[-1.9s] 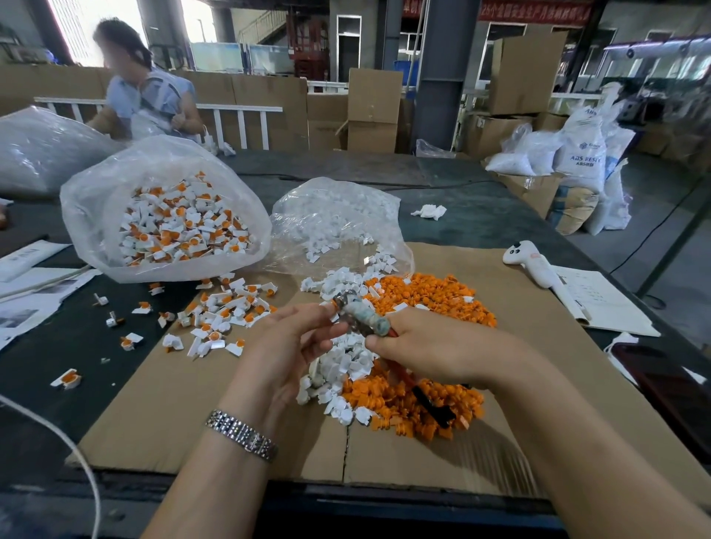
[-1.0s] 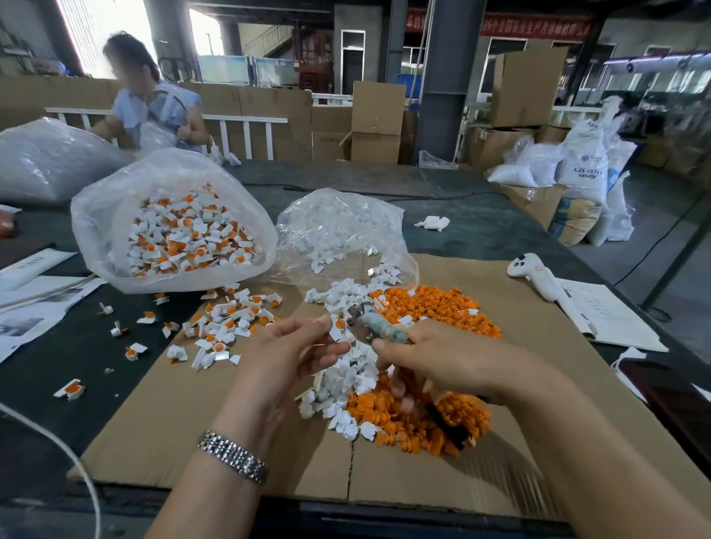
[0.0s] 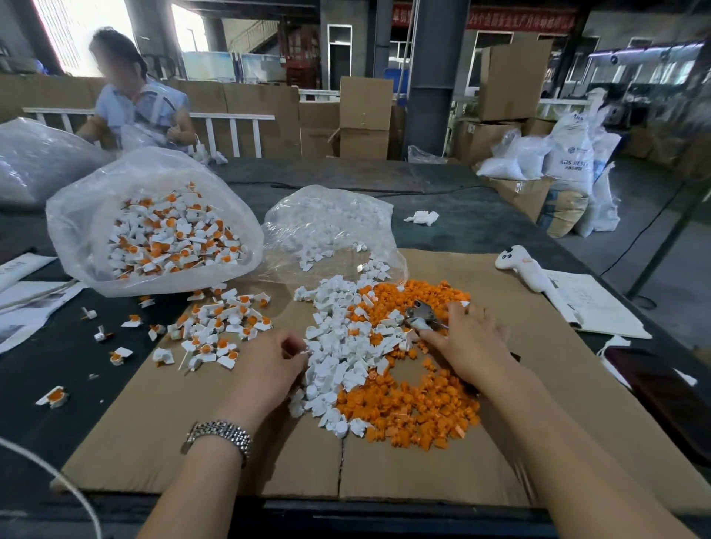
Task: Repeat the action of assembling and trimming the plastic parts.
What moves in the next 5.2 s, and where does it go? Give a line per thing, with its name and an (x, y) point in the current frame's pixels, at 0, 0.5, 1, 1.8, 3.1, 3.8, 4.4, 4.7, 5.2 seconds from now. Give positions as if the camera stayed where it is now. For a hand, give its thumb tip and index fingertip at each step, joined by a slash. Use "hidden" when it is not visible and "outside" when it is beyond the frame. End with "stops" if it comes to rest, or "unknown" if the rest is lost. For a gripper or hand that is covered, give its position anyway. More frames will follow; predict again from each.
pliers with red and black handles: (429, 320) (452, 330) (452, 330) (452, 330) (431, 330) (363, 328) (357, 347) (432, 321) (432, 328)
white plastic part: (303, 353) (316, 330) (332, 333) (328, 332) (329, 334) (320, 312) (324, 326) (232, 318) hidden
orange plastic insert: hidden hidden (338, 326) (339, 331) (335, 331) (324, 311) (327, 325) hidden hidden
left hand: (302, 348)/(306, 347) (311, 332)/(314, 322) (331, 339)/(341, 328) (324, 328)/(337, 328) (331, 336)/(331, 334) (324, 312)/(320, 313) (323, 323)/(320, 326) (237, 323)/(233, 311) (310, 376)/(308, 386)
right hand: (417, 328)/(448, 315) (425, 345)/(420, 349) (345, 318)/(344, 322) (341, 333)/(332, 318) (426, 346)/(451, 340) (350, 339)/(367, 370) (333, 348)/(366, 379) (415, 325)/(443, 332) (423, 337)/(456, 324)

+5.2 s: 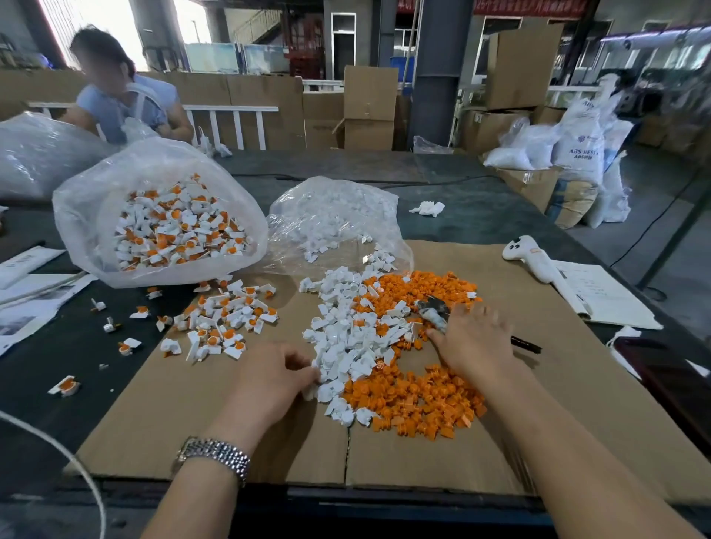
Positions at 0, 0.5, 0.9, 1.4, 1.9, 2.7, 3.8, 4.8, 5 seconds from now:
pliers with red and black handles: (439, 317) (486, 339) (486, 339) (486, 339) (486, 339) (486, 339) (431, 314) (360, 313) (356, 324)
white plastic part: hidden (319, 330) (338, 330) (342, 324) (335, 326) (338, 326) (337, 323) (329, 297) (330, 305)
orange plastic insert: hidden hidden hidden (353, 318) (346, 322) (350, 327) (343, 319) (333, 297) (333, 302)
left hand: (316, 366)/(314, 376) (312, 326)/(318, 321) (333, 330)/(335, 323) (341, 334)/(350, 318) (334, 335)/(341, 319) (338, 331)/(342, 326) (337, 321)/(336, 318) (324, 300)/(322, 299) (328, 306)/(327, 308)
right hand: (429, 327)/(462, 315) (402, 373)/(420, 371) (412, 342)/(409, 341) (361, 316)/(351, 305) (348, 333)/(339, 313) (349, 336)/(348, 322) (402, 313)/(420, 296) (349, 327)/(367, 348) (335, 326)/(364, 357)

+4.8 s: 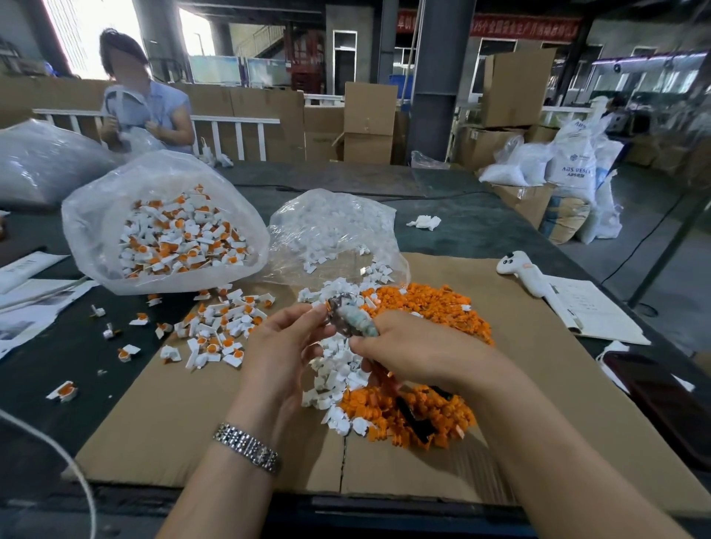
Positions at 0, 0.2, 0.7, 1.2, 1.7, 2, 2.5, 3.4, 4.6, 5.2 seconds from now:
pliers with red and black handles: (364, 323) (361, 333) (398, 323) (436, 329) (436, 321) (473, 341) (473, 341) (473, 341) (424, 320) (439, 302)
white plastic part: (329, 308) (329, 315) (281, 312) hidden hidden hidden hidden hidden hidden hidden
orange plastic insert: (332, 308) (332, 313) (288, 309) hidden hidden hidden hidden hidden hidden hidden
white plastic part: hidden hidden hidden hidden (308, 343) (316, 333) (335, 333) (334, 332) (331, 338) (323, 323)
orange plastic insert: hidden hidden hidden hidden hidden hidden (358, 311) (344, 329) (337, 336) (328, 321)
left hand: (324, 311)/(321, 310) (327, 316)/(326, 318) (277, 314)/(278, 310) (311, 349)/(322, 331) (305, 340)/(309, 337) (313, 334)/(314, 326) (335, 341)/(342, 329) (332, 338)/(335, 327) (332, 338)/(329, 333) (322, 325)/(319, 321)
right hand: (348, 337)/(365, 358) (335, 335)/(362, 367) (372, 328)/(399, 355) (424, 340)/(458, 328) (417, 331)/(445, 323) (424, 349)/(420, 351) (363, 326)/(361, 312) (347, 333)/(339, 319) (398, 321)/(420, 310) (438, 319)/(447, 329)

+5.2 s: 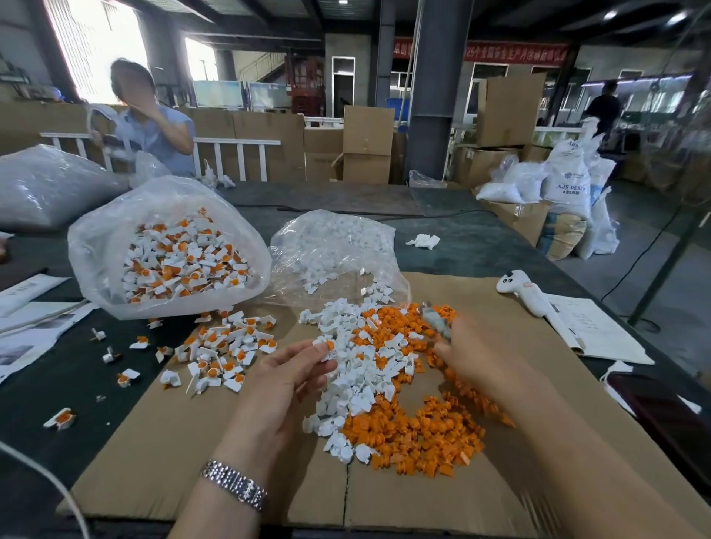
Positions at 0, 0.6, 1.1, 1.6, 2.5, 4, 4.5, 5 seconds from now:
pliers with red and black handles: (441, 326) (367, 357) (363, 365) (435, 350) (456, 363) stops
white plastic part: hidden hidden hidden hidden (315, 365) (347, 362) (338, 364) (341, 365)
left hand: (324, 350)/(321, 345) (329, 342)/(327, 338) (330, 345)/(329, 346) (304, 375)/(309, 364) (323, 373)/(317, 371) (347, 373)/(348, 369) (340, 375)/(343, 360) (343, 373)/(344, 367)
right hand: (440, 341)/(449, 351) (349, 366)/(368, 389) (336, 367)/(366, 400) (422, 355)/(454, 349) (436, 391)/(435, 391) (360, 359)/(361, 364) (353, 370)/(352, 348) (350, 372)/(343, 354)

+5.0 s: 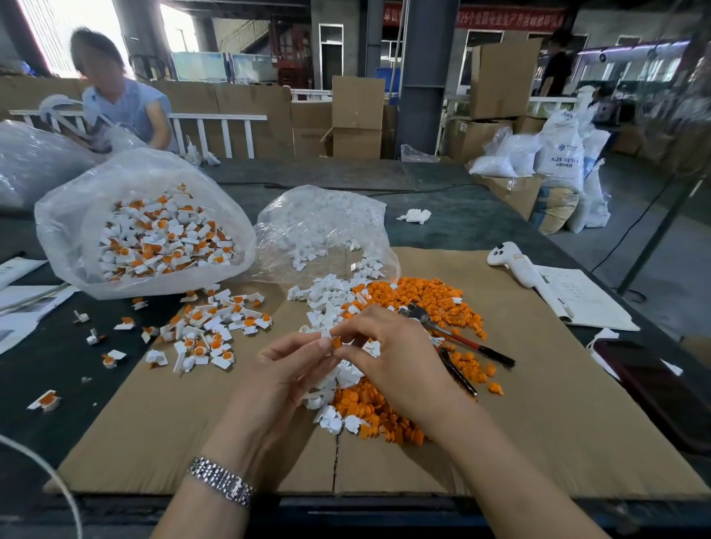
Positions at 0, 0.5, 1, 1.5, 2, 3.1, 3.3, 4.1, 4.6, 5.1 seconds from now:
pliers with red and black handles: (442, 332) (442, 332) (421, 323) (428, 296) (360, 320) (419, 304) (428, 317) (461, 339) stops
white plastic part: (327, 338) (330, 339) (323, 338) (319, 327) (318, 307) hidden hidden hidden hidden hidden
orange plastic insert: (336, 342) (339, 342) (330, 337) (324, 324) (322, 303) hidden hidden hidden hidden hidden
white plastic part: hidden hidden hidden hidden hidden hidden hidden (299, 330) (325, 334) (335, 338)
left hand: (329, 346)/(331, 340) (335, 345)/(335, 342) (324, 341)/(324, 338) (321, 330)/(322, 326) (318, 308)/(318, 308) (228, 320)/(216, 304) (274, 334)/(270, 314) (289, 330)/(294, 322) (321, 349)/(325, 329) (336, 343)/(330, 335)
right hand: (336, 345)/(329, 327) (337, 344)/(331, 329) (412, 334)/(441, 325) (426, 312)/(434, 323) (349, 341)/(365, 372) (408, 312)/(433, 321) (420, 329)/(449, 321) (419, 359)/(414, 351) (399, 342)/(393, 336) (342, 322)/(339, 323)

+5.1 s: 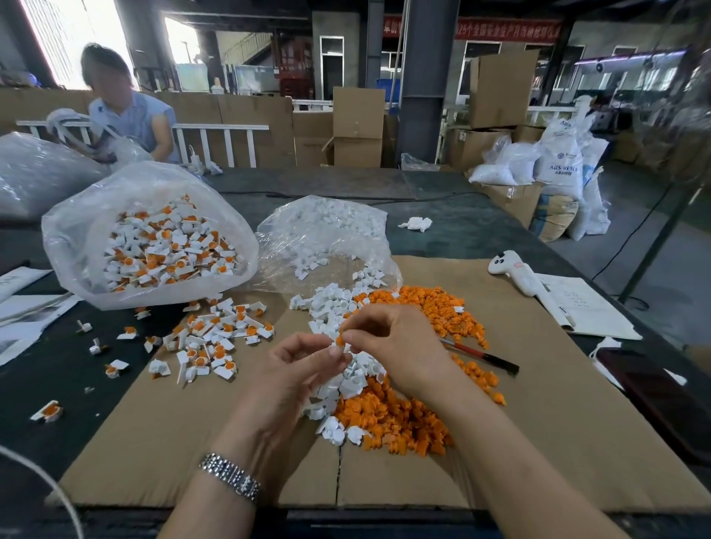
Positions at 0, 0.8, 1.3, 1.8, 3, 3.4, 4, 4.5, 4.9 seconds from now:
pliers with red and black handles: (462, 348) (462, 348) (462, 348) (462, 348) (429, 344) (419, 301) (360, 335) (371, 344) (432, 333)
white plastic part: (338, 348) (329, 344) (332, 347) (333, 351) (335, 347) (324, 332) (321, 321) (304, 328) hidden
orange plastic insert: (341, 340) (339, 339) (343, 344) (344, 348) (342, 345) (329, 330) (327, 319) (310, 327) hidden
left hand: (339, 354)/(333, 345) (334, 353)/(337, 332) (332, 355)/(340, 336) (336, 347)/(336, 355) (340, 351)/(337, 345) (326, 332)/(322, 327) (325, 326)/(323, 324) (299, 331)/(300, 328) (308, 381)/(309, 366)
right hand: (345, 332)/(342, 334) (344, 344)/(333, 332) (341, 354)/(341, 336) (342, 358)/(345, 343) (427, 360)/(454, 346) (416, 326)/(417, 338) (339, 347)/(361, 383) (348, 353)/(381, 388) (420, 342)/(453, 336)

